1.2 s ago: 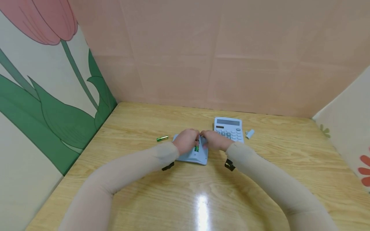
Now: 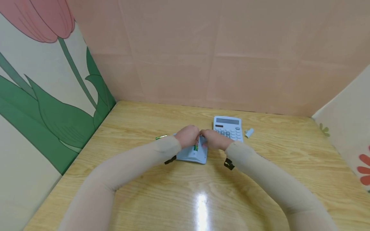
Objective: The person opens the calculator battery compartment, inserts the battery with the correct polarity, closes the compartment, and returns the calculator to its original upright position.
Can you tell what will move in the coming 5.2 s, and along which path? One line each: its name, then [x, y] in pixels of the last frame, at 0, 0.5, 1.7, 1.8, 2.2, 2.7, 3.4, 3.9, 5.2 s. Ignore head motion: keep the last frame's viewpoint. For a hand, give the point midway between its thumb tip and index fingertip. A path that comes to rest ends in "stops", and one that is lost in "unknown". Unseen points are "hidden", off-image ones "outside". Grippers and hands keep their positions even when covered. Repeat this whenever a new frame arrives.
left hand: [203, 143] [203, 142] [204, 143] [204, 143] [204, 143] [204, 143] [184, 135] [177, 144] [180, 143]

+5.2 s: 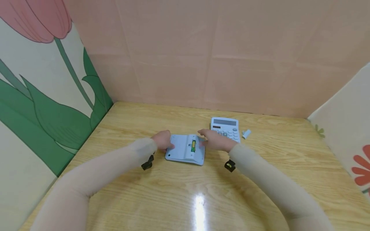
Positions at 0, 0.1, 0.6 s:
right hand: [206, 137] [207, 134] [242, 117]

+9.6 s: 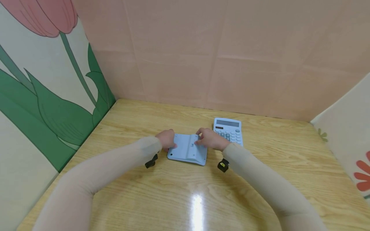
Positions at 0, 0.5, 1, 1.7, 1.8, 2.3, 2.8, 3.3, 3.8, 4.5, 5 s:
light blue calculator: [188, 149] [188, 149] [188, 149] [188, 149] [188, 149] [187, 148] [188, 149] [188, 149] [187, 149] [187, 144] [188, 141]
small light blue battery cover: [195, 146] [195, 146] [195, 146] [195, 147] [195, 147] [195, 146] [195, 146] [195, 146] [194, 146] [194, 141] [195, 137]

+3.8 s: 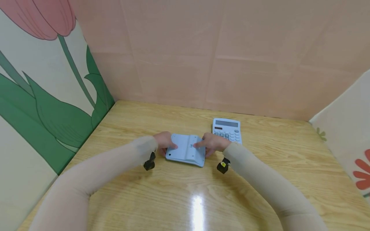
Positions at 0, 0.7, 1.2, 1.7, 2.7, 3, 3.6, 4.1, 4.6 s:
light blue calculator: [186, 150] [186, 145] [187, 142] [188, 136] [189, 125] stops
small light blue battery cover: [194, 146] [194, 142] [194, 138] [195, 134] [195, 131] hidden hidden hidden hidden
left hand: [181, 147] [181, 144] [181, 141] [182, 137] [182, 124] [181, 125] [179, 124] [175, 116] [174, 117]
right hand: [204, 146] [206, 138] [207, 137] [210, 129] [216, 115] [214, 115] [215, 119] stops

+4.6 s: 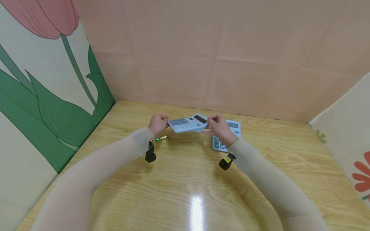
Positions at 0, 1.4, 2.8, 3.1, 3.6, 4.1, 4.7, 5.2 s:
left hand: [174, 117] [177, 119] [183, 129] [184, 132] [184, 136] stops
right hand: [215, 119] [218, 117] [214, 107] [214, 109] [214, 113] unknown

